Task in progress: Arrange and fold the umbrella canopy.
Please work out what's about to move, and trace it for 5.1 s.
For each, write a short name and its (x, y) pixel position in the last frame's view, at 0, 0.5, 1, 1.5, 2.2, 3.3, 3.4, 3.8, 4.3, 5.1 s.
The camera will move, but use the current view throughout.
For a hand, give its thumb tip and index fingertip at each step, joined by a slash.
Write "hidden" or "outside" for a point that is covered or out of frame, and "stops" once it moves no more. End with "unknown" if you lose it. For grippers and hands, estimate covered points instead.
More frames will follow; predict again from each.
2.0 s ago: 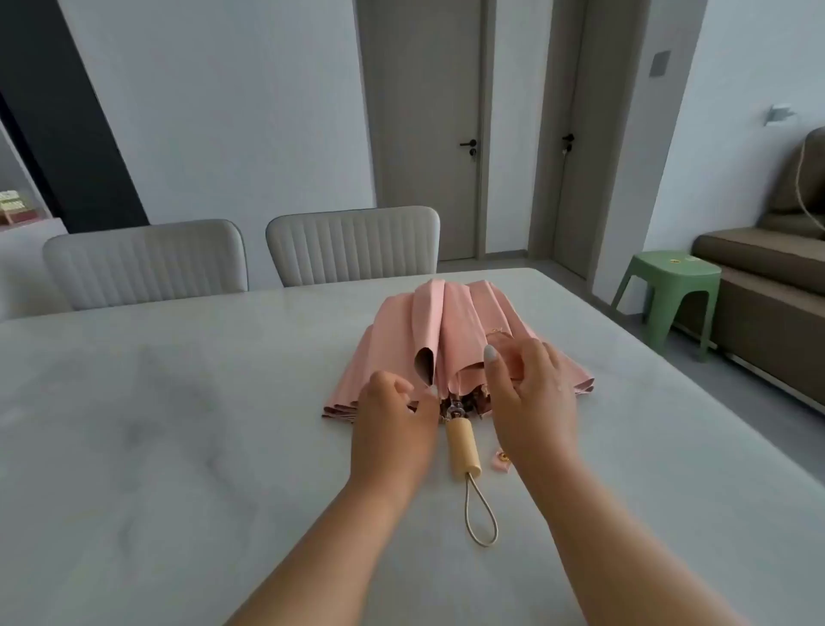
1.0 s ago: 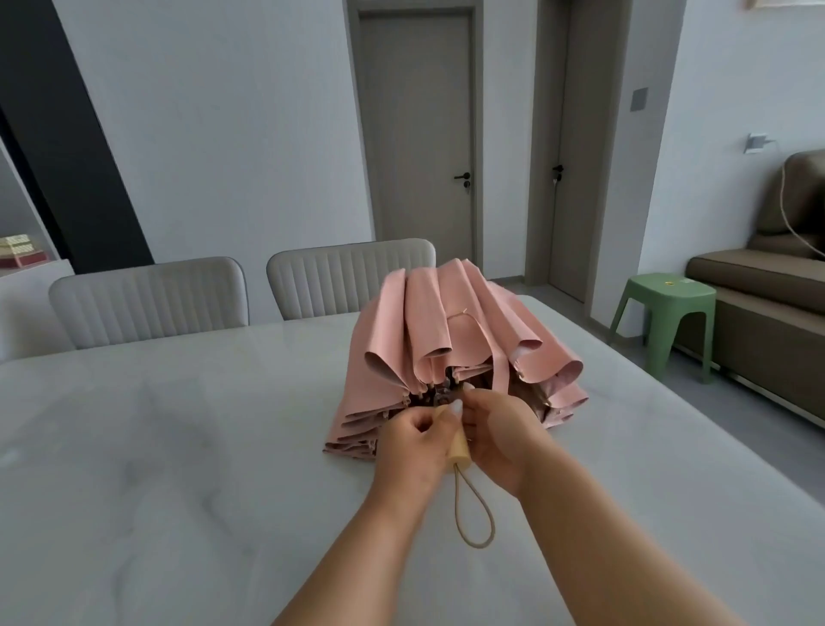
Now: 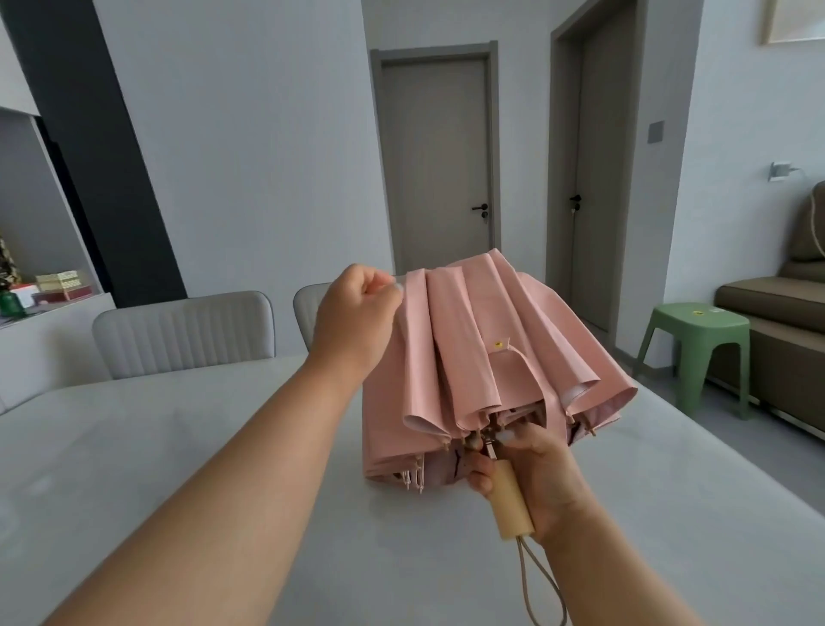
pink folding umbrella: (480, 368) (463, 368) (459, 371) (452, 369) (424, 382) (435, 383) (436, 386) (446, 375) (458, 371) (472, 382)
left hand: (393, 283)/(395, 283) (396, 275)/(381, 283) (419, 242)/(392, 275) (434, 185)/(413, 244) (382, 243)/(371, 249) (399, 241)/(408, 226) (413, 249)/(412, 235) (408, 239)/(415, 224) (401, 251)/(408, 218) (426, 276)/(429, 321)
right hand: (496, 444)/(473, 426) (529, 402)/(461, 433) (501, 418)/(454, 451) (490, 395)/(445, 439) (528, 398)/(444, 443) (528, 395)/(448, 437) (527, 395)/(447, 437) (527, 390)/(452, 430) (519, 398)/(457, 435) (527, 392)/(460, 417)

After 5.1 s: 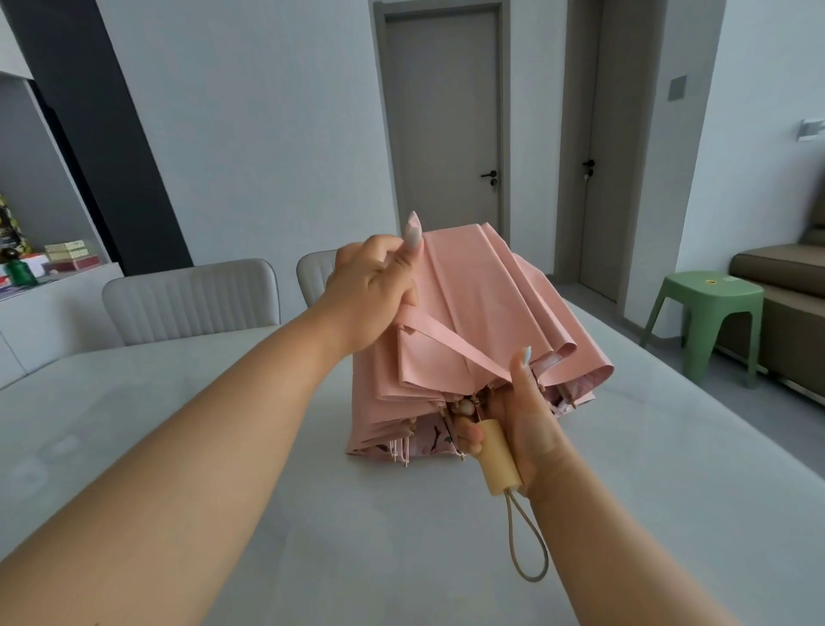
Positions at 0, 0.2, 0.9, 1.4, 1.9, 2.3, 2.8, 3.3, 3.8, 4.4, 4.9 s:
pink folding umbrella: (464, 338) (467, 338) (475, 323) (452, 328) (453, 331) (453, 326) (444, 331) (456, 327) (451, 322) (423, 338) (412, 344)
left hand: (416, 229)/(423, 279) (385, 249)/(381, 314) (384, 274)/(370, 295) (387, 215)/(378, 233) (359, 229)/(366, 201) (418, 290)/(380, 320) (417, 309)/(397, 329) (436, 287)/(399, 318) (439, 175)/(419, 224) (396, 166)/(380, 210) (383, 209)/(381, 221)
right hand: (519, 347)/(455, 375) (539, 342)/(460, 371) (488, 352)/(458, 394) (490, 365)/(458, 400) (488, 363)/(455, 401) (500, 349)/(447, 397) (459, 356)/(434, 398) (456, 384)/(431, 414) (470, 378)/(434, 416) (501, 364)/(430, 395) (501, 371)/(415, 414)

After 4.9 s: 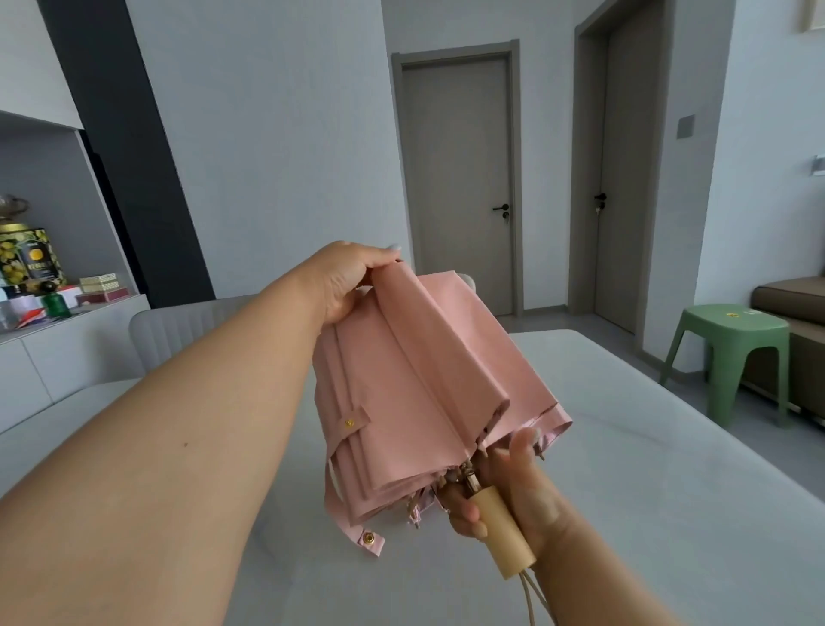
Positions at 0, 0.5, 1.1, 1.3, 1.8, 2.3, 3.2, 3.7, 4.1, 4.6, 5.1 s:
pink folding umbrella: (432, 387) (437, 383) (451, 380) (453, 379) (473, 373) (466, 372) (463, 374) (476, 369) (479, 374) (464, 385) (435, 388)
left hand: (403, 254)/(402, 266) (420, 242)/(406, 260) (430, 261)/(401, 286) (375, 276)/(364, 301) (432, 310)/(424, 286) (455, 330)/(420, 362) (447, 346)/(413, 355) (415, 345)/(410, 371) (442, 248)/(429, 223) (440, 246)/(423, 282) (426, 255)/(415, 282)
right hand: (523, 420)/(435, 459) (463, 415)/(444, 461) (447, 423)/(440, 474) (463, 410)/(448, 468) (452, 419)/(438, 466) (460, 413)/(446, 469) (454, 425)/(441, 480) (459, 417)/(443, 478) (450, 421)/(449, 471) (435, 434)/(460, 483) (460, 449)/(437, 477)

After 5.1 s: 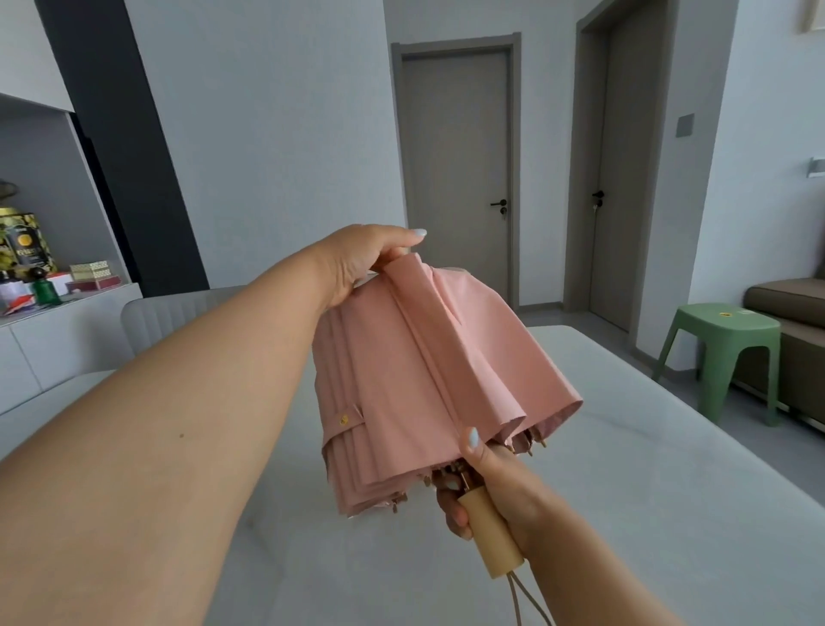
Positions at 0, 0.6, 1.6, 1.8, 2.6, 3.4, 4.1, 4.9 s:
pink folding umbrella: (432, 381) (420, 377) (428, 378) (423, 375) (440, 371) (456, 369) (451, 357) (442, 361)
left hand: (425, 246)/(413, 273) (408, 245)/(395, 257) (408, 266)/(407, 270) (404, 252)/(401, 255) (386, 241)/(384, 254) (393, 317)/(385, 297) (435, 339)/(424, 353) (422, 341)/(406, 352)
right hand: (457, 441)/(432, 470) (500, 425)/(420, 447) (468, 447)/(432, 478) (467, 446)/(439, 474) (484, 421)/(442, 462) (438, 417)/(447, 456) (434, 419)/(431, 469) (432, 432)/(429, 481)

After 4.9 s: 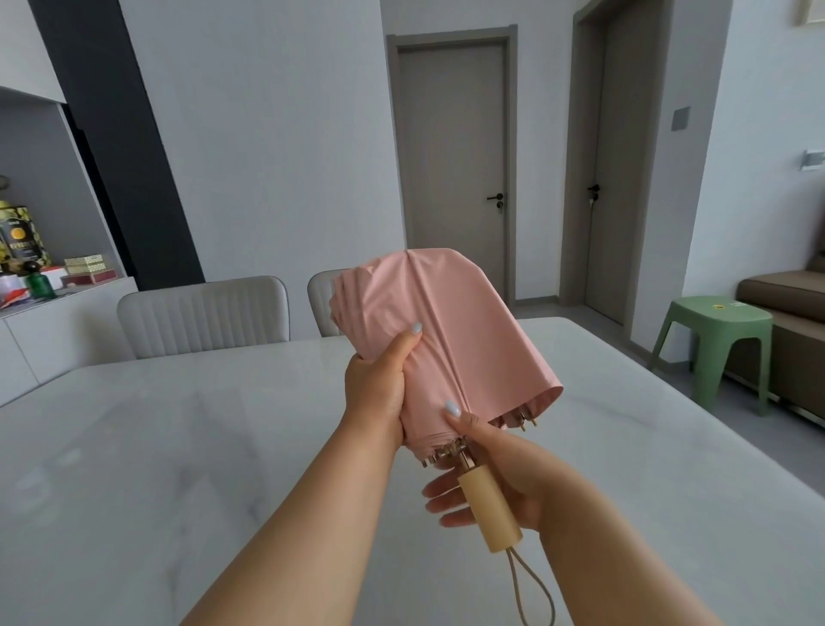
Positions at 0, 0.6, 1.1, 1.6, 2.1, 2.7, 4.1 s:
pink folding umbrella: (441, 348) (447, 350) (482, 340) (459, 344) (448, 350) (442, 354) (440, 351)
left hand: (422, 329)/(406, 340) (411, 327)/(415, 348) (406, 233)/(363, 199) (448, 189)/(440, 240) (439, 224)/(441, 240) (437, 192)/(432, 188) (363, 261)/(353, 253)
right hand: (432, 416)/(429, 465) (427, 440)/(419, 445) (446, 429)/(451, 435) (435, 446)/(443, 460) (432, 451)/(438, 447) (427, 457)/(433, 461) (468, 425)/(427, 438)

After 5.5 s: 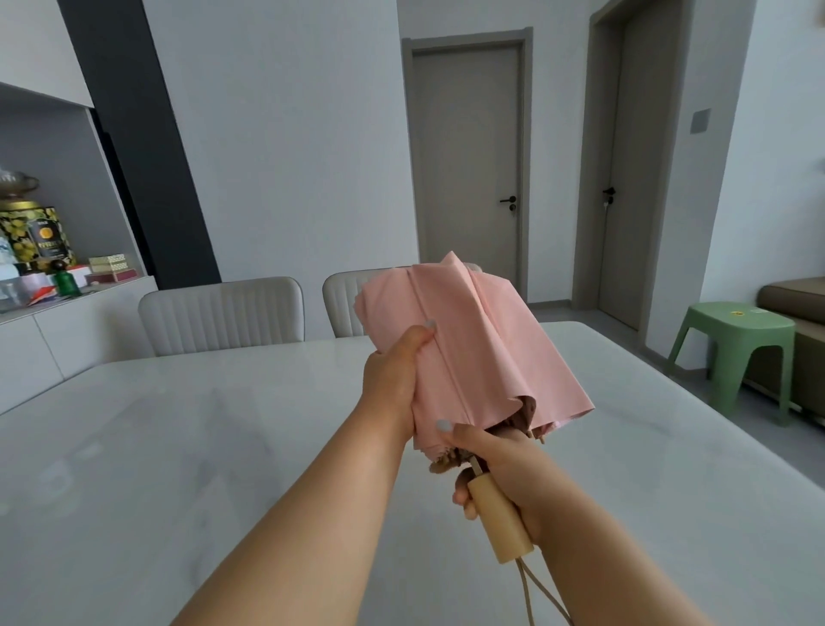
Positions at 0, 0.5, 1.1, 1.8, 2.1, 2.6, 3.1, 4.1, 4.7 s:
pink folding umbrella: (464, 359) (488, 345) (507, 331) (473, 339) (471, 340) (475, 335) (476, 337) (478, 357) (487, 350)
left hand: (436, 326)/(424, 345) (450, 311)/(447, 336) (422, 218)/(384, 212) (438, 213)/(423, 233) (434, 212)/(415, 224) (428, 216)/(427, 213) (432, 225)/(440, 220) (419, 255)/(423, 247) (427, 244)/(427, 228)
right hand: (435, 430)/(442, 442) (454, 436)/(437, 434) (459, 439)/(463, 428) (454, 458)/(450, 441) (453, 456)/(450, 440) (460, 452)/(458, 437) (458, 454)/(457, 439) (464, 461)/(463, 446) (467, 453)/(467, 440)

